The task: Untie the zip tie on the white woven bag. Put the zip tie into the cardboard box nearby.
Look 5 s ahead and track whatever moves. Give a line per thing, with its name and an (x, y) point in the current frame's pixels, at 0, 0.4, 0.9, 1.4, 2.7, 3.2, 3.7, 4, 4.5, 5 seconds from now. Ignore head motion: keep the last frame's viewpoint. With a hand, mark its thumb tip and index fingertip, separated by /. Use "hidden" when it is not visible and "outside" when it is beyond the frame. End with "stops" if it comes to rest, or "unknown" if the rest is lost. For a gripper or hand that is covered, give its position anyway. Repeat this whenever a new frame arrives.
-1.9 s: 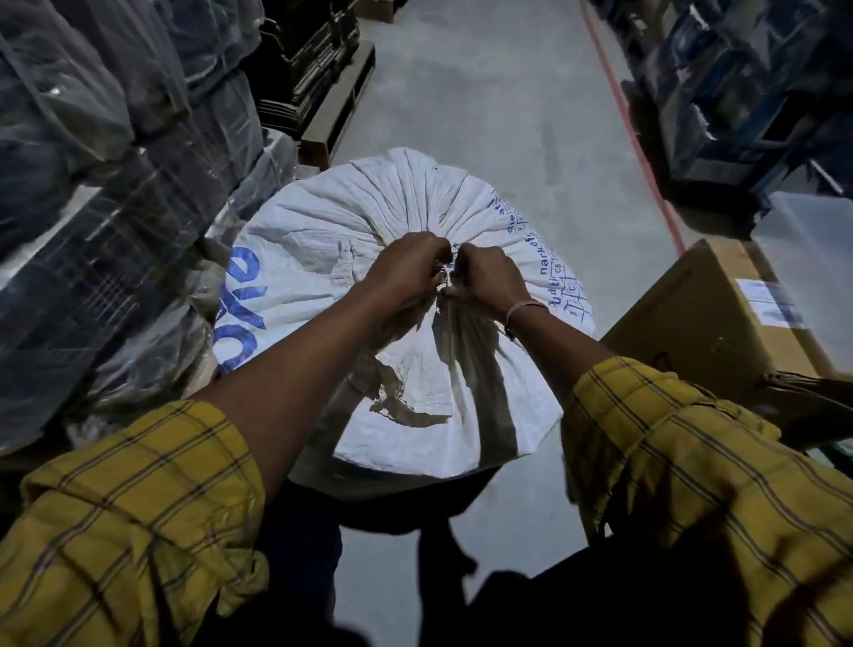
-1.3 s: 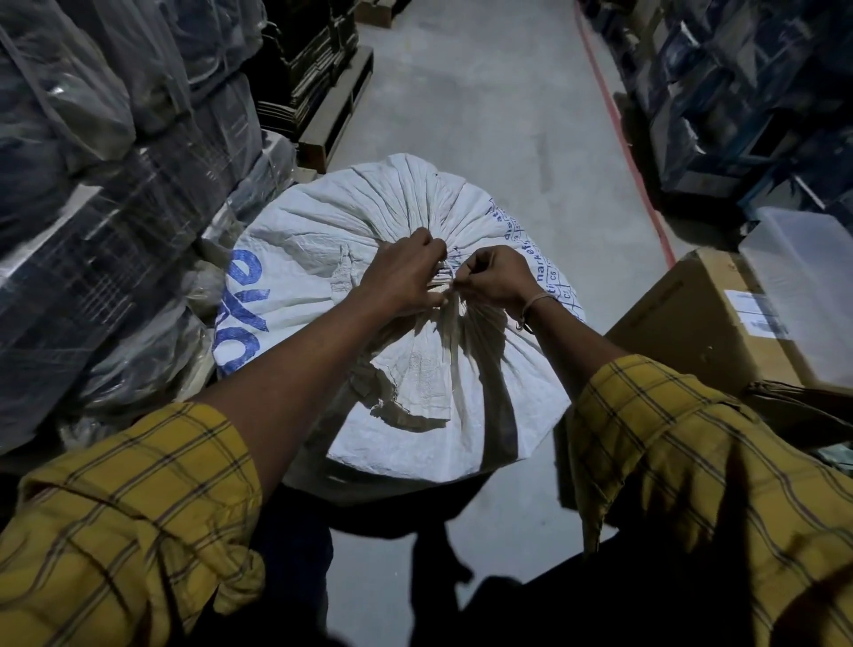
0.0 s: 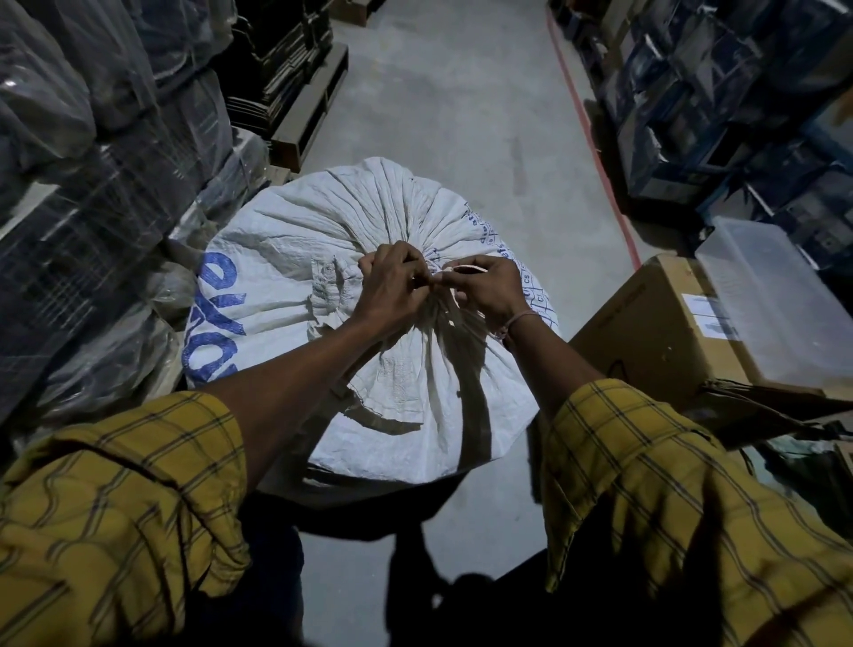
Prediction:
white zip tie: (444, 273) (441, 277) (443, 274) (429, 256) (483, 176) (586, 145) (621, 146) (643, 143) (695, 185) (701, 208)
left hand: (427, 290)/(429, 285) (431, 290)/(429, 286) (439, 301)/(432, 295) (425, 279)/(406, 253) (395, 269)/(396, 263) (493, 218)/(476, 207) (577, 200)/(555, 167) (593, 213)/(577, 190) (646, 229)/(630, 222) (660, 238)/(650, 234)
right hand: (434, 282)/(448, 276) (436, 270)/(451, 264) (441, 257)/(454, 253) (441, 253)/(439, 246) (553, 184)/(547, 182) (640, 170)/(636, 166) (647, 204)/(650, 202) (633, 221)/(632, 215) (672, 247)/(666, 245) (673, 261)/(676, 264)

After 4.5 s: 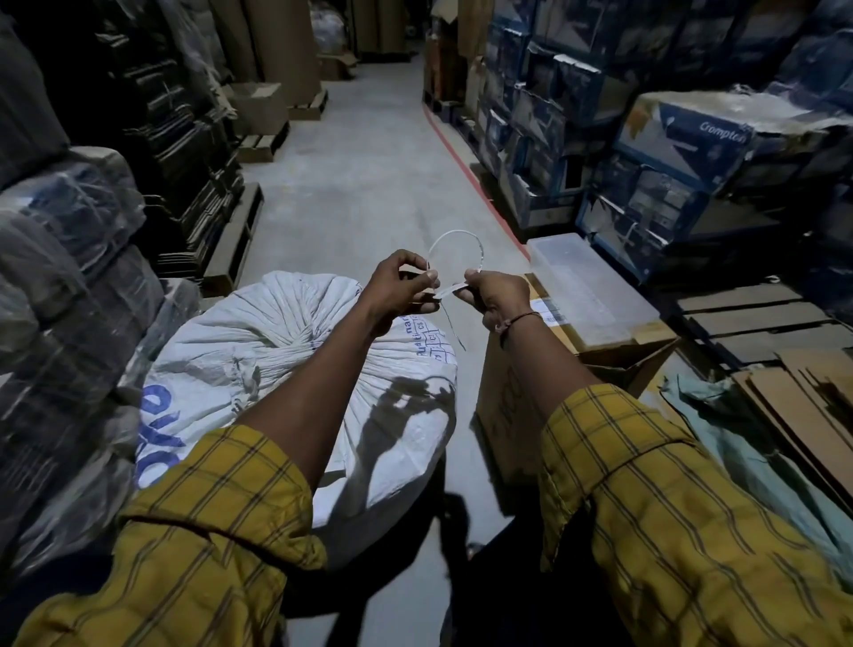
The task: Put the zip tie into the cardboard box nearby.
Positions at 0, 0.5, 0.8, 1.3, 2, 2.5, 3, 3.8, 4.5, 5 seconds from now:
white zip tie: (456, 237) (480, 247) (491, 243) (511, 245) (540, 256) (551, 253) (555, 249) (570, 251) (562, 263) hidden
clear plastic box with hinged lid: (586, 289) (586, 289) (586, 289) (586, 289) (574, 296) (580, 299) (581, 303) (587, 307) (585, 304) (574, 296)
left hand: (434, 275)/(425, 272) (455, 275)/(450, 274) (474, 269)/(465, 264) (497, 255)/(487, 251) (519, 257)/(517, 256) (524, 269)/(534, 265) (529, 266)/(539, 263) (545, 257)/(551, 258) (567, 270)/(553, 280) (548, 272)/(545, 268)
right hand: (464, 279)/(463, 278) (483, 285)/(494, 285) (482, 276)/(492, 290) (546, 250)/(572, 269) (571, 281)/(593, 271) (576, 264)/(593, 262) (570, 263)/(588, 262) (611, 219)/(610, 232) (582, 256)/(583, 267) (563, 276)/(584, 267)

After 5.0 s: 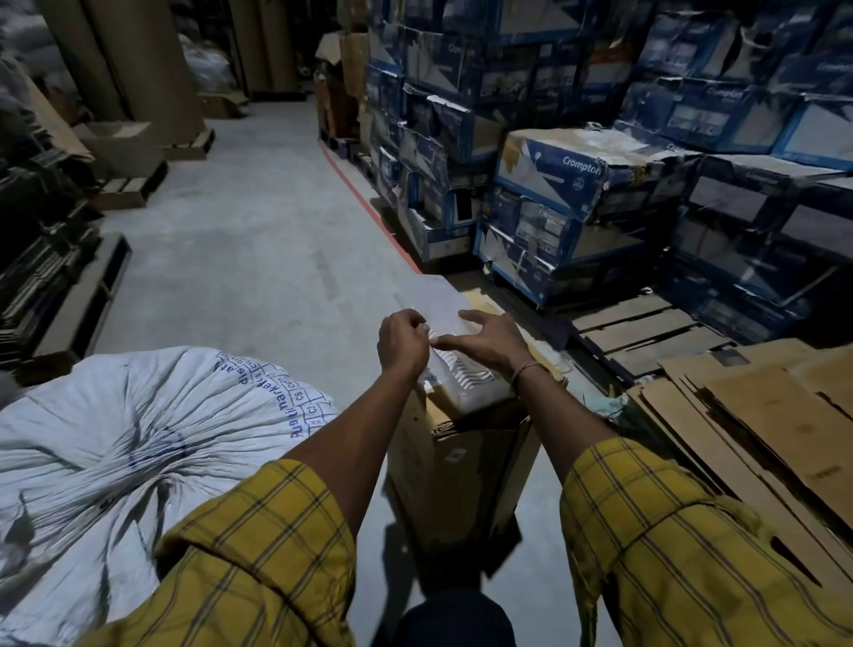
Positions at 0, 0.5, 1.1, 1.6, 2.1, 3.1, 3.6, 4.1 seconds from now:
left hand: (423, 326)/(420, 321) (420, 331)/(423, 334) (425, 329)/(426, 339) (428, 329)/(409, 314) (424, 337)/(399, 305) (414, 322)/(397, 305) (423, 319)/(393, 295) (426, 318)/(402, 295)
right hand: (430, 336)/(459, 317) (426, 359)/(463, 323) (433, 372)/(458, 323) (432, 369)/(454, 321) (438, 378)/(453, 324) (424, 355)/(438, 306) (419, 353)/(436, 308) (414, 356)/(441, 302)

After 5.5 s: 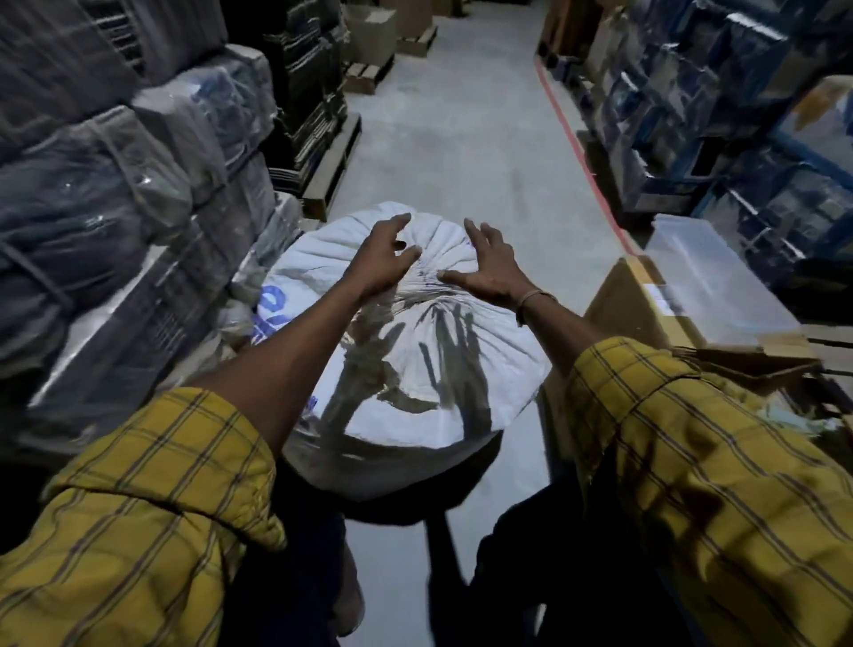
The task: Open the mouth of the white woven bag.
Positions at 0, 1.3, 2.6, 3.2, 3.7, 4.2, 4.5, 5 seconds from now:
white woven bag: (403, 344) (402, 323) (407, 325) (414, 323) (417, 327) (405, 326) (406, 323) (413, 328)
left hand: (417, 252)/(406, 221) (411, 255)/(410, 232) (400, 253)/(404, 232) (431, 251)/(414, 215) (397, 245)/(430, 214) (402, 255)/(401, 217) (387, 245)/(402, 208) (350, 199)/(361, 209)
right hand: (440, 276)/(469, 225) (455, 239)/(464, 227) (461, 267)/(459, 248) (493, 263)/(467, 248) (472, 243)/(482, 260) (464, 253)/(467, 236) (465, 250)/(461, 227) (484, 250)/(490, 252)

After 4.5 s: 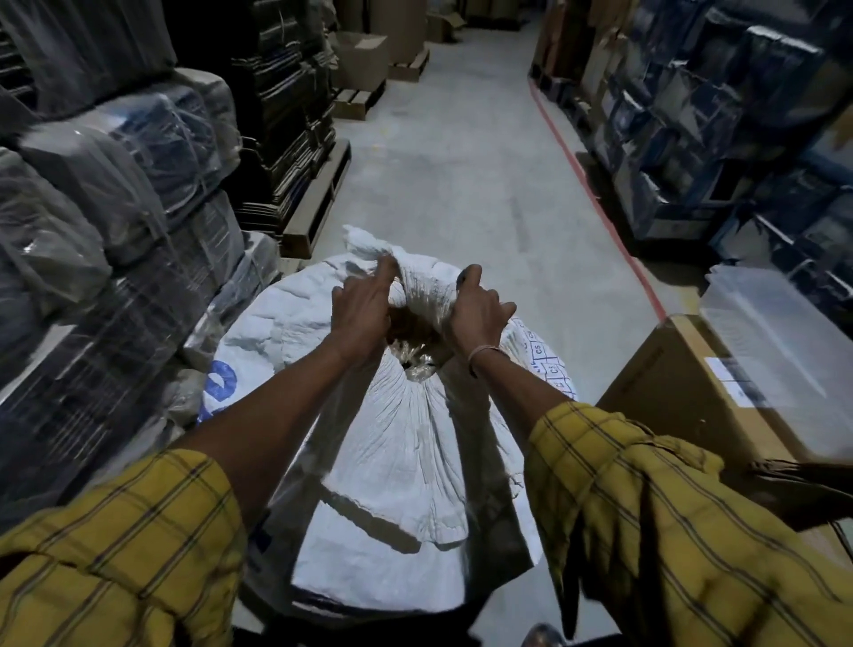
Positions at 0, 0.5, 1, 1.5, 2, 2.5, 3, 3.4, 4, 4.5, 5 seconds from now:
white woven bag: (393, 420) (403, 427) (400, 425) (400, 418) (400, 414) (397, 432) (392, 445) (382, 468) (395, 452) (396, 459) (394, 447)
left hand: (367, 312)/(387, 265) (319, 254)/(335, 265) (389, 276)/(366, 261) (399, 273)/(393, 269) (411, 267)/(397, 249) (402, 367)/(431, 333) (343, 384)/(343, 386) (375, 420)/(362, 400) (360, 380)/(354, 347) (307, 399)/(334, 316) (358, 372)/(382, 326)
right hand: (469, 316)/(463, 287) (495, 319)/(501, 316) (463, 277)/(474, 268) (453, 259)/(452, 275) (454, 273)/(467, 275) (459, 378)/(435, 333) (493, 401)/(492, 400) (475, 443)/(511, 451) (484, 362)/(478, 333) (532, 413)/(539, 349) (452, 370)/(446, 330)

